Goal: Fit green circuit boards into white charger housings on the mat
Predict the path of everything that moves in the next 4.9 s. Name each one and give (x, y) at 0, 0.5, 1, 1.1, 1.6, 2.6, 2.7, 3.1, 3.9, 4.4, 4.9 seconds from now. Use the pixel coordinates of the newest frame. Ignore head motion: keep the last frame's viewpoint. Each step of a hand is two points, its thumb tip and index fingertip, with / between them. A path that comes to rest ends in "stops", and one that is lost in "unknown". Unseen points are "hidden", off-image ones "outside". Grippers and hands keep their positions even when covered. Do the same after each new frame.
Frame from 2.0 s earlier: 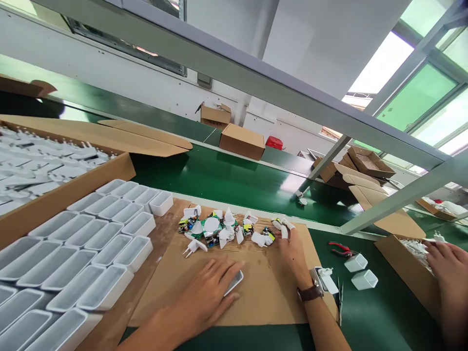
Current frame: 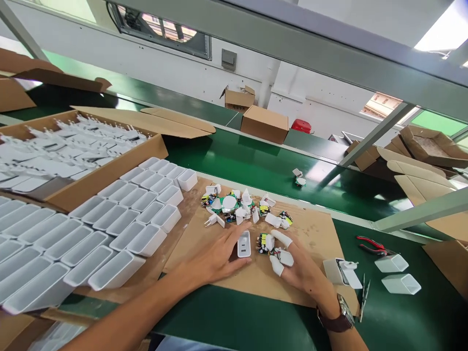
white charger housing: (244, 244) (242, 244) (243, 246) (243, 245) (243, 245) (252, 251) (253, 252) (245, 253) stops
green circuit board with white plug: (266, 244) (258, 245) (256, 248) (255, 248) (256, 248) (250, 254) (249, 256) (246, 249) (245, 253) stops
left hand: (246, 258)/(251, 224) (240, 253)/(249, 222) (239, 253)/(252, 228) (239, 254)/(253, 228) (241, 252)/(254, 228) (243, 266)/(257, 228) (246, 265)/(254, 223) (251, 276)/(251, 222) (247, 258)/(246, 252) (246, 258)/(244, 253) (247, 260)/(248, 240)
right hand: (277, 254)/(272, 231) (273, 261)/(271, 242) (268, 264)/(264, 244) (268, 263)/(264, 244) (267, 263)/(265, 241) (267, 257)/(256, 247) (262, 261)/(252, 253) (263, 262)/(249, 254) (262, 263)/(254, 246) (257, 261)/(251, 246) (256, 265)/(244, 247)

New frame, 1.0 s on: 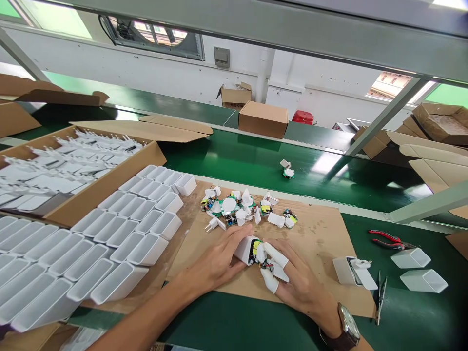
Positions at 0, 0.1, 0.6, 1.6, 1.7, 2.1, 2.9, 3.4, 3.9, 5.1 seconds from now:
white charger housing: (245, 250) (244, 249) (244, 250) (254, 256) (255, 256) (246, 258) (253, 256) (252, 256) (250, 256) (257, 261)
green circuit board with white plug: (257, 253) (257, 252) (258, 252) (250, 259) (248, 261) (243, 254) (246, 256) (242, 258) (241, 256) hidden
left hand: (242, 258)/(253, 230) (242, 258)/(253, 231) (243, 256)/(254, 231) (246, 271)/(257, 231) (248, 270)/(254, 226) (253, 282)/(249, 226) (249, 263)/(247, 257) (248, 263)/(245, 258) (249, 265)/(248, 244) (259, 281)/(257, 245)
right hand: (272, 268)/(265, 248) (272, 267)/(264, 248) (270, 267)/(265, 245) (269, 261)/(257, 252) (265, 265)/(253, 258) (267, 267)/(249, 259) (266, 267)/(256, 250) (259, 265)/(252, 251) (260, 269)/(244, 252) (269, 251)/(263, 253)

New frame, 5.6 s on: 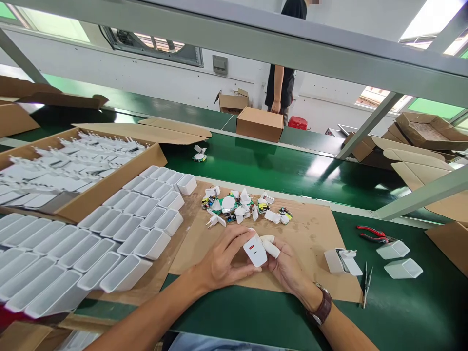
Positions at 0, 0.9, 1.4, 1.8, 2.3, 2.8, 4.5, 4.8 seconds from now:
white charger housing: (255, 251) (251, 247) (254, 257) (253, 257) (330, 272) (329, 263) (333, 257) (333, 257)
green circuit board with white plug: (284, 215) (284, 215) (284, 215) (284, 215) (284, 215) (284, 215) (298, 212) (261, 249)
left hand: (257, 267)/(256, 234) (244, 250)/(255, 243) (242, 257)/(254, 260) (245, 259)/(260, 253) (248, 270)/(263, 268) (249, 269)/(261, 271) (188, 191)/(187, 187) (192, 185)/(189, 191)
right hand: (264, 243)/(258, 245) (255, 265)/(251, 262) (250, 268)/(257, 253) (257, 261)/(253, 244) (334, 282)/(333, 281) (330, 267)/(333, 265) (296, 222)/(293, 216) (265, 252)/(257, 232)

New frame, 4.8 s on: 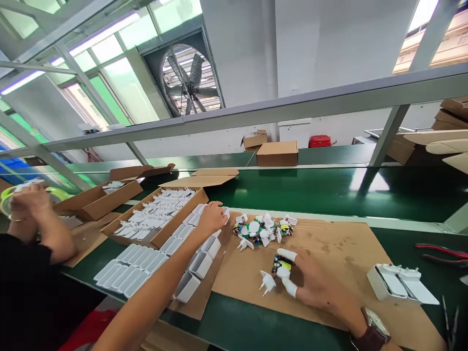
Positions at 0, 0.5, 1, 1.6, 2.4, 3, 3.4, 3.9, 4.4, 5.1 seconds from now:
white charger housing: (224, 214) (263, 260) (271, 267) (267, 268) (267, 266) (267, 267) (268, 267) (267, 267) (267, 267) (269, 272)
green circuit board with white plug: (282, 267) (288, 277) (294, 269) (284, 269) (278, 263) (277, 263) (277, 264) (278, 263) (277, 262) (278, 270)
left hand: (224, 215)/(222, 220) (265, 270)/(261, 270) (280, 296)/(270, 273) (267, 282)/(270, 248) (265, 273)/(268, 243) (264, 275)/(272, 248) (265, 274)/(271, 246) (266, 275)/(272, 246) (266, 274)/(270, 245) (271, 279)/(275, 253)
right hand: (289, 272)/(276, 251) (304, 270)/(289, 260) (312, 275)/(294, 258) (298, 277)/(285, 249) (293, 276)/(280, 252) (293, 276)/(278, 251) (293, 278)/(279, 252) (295, 280)/(280, 252) (293, 276)/(279, 250) (281, 282)/(276, 254)

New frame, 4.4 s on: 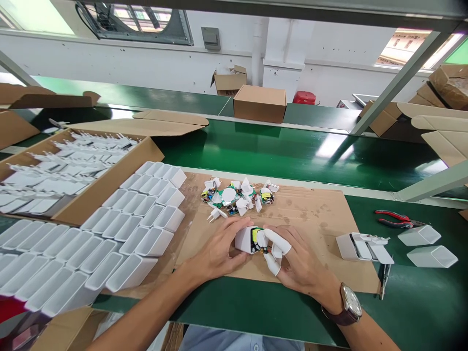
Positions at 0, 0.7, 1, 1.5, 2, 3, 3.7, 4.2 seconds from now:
white charger housing: (245, 240) (248, 243) (253, 239) (251, 245) stops
green circuit board with white plug: (259, 239) (259, 246) (254, 241) (248, 248) (250, 246) stops
left hand: (244, 246)/(252, 219) (249, 251)/(256, 227) (244, 247)/(250, 225) (250, 253)/(254, 229) (249, 259)/(245, 223) (244, 249)/(244, 244) stops
right hand: (275, 251)/(265, 229) (262, 258)/(260, 232) (271, 251)/(262, 236) (260, 258)/(246, 251) (268, 255)/(251, 247) (266, 253)/(250, 238) (261, 253)/(258, 239) (262, 254)/(251, 242)

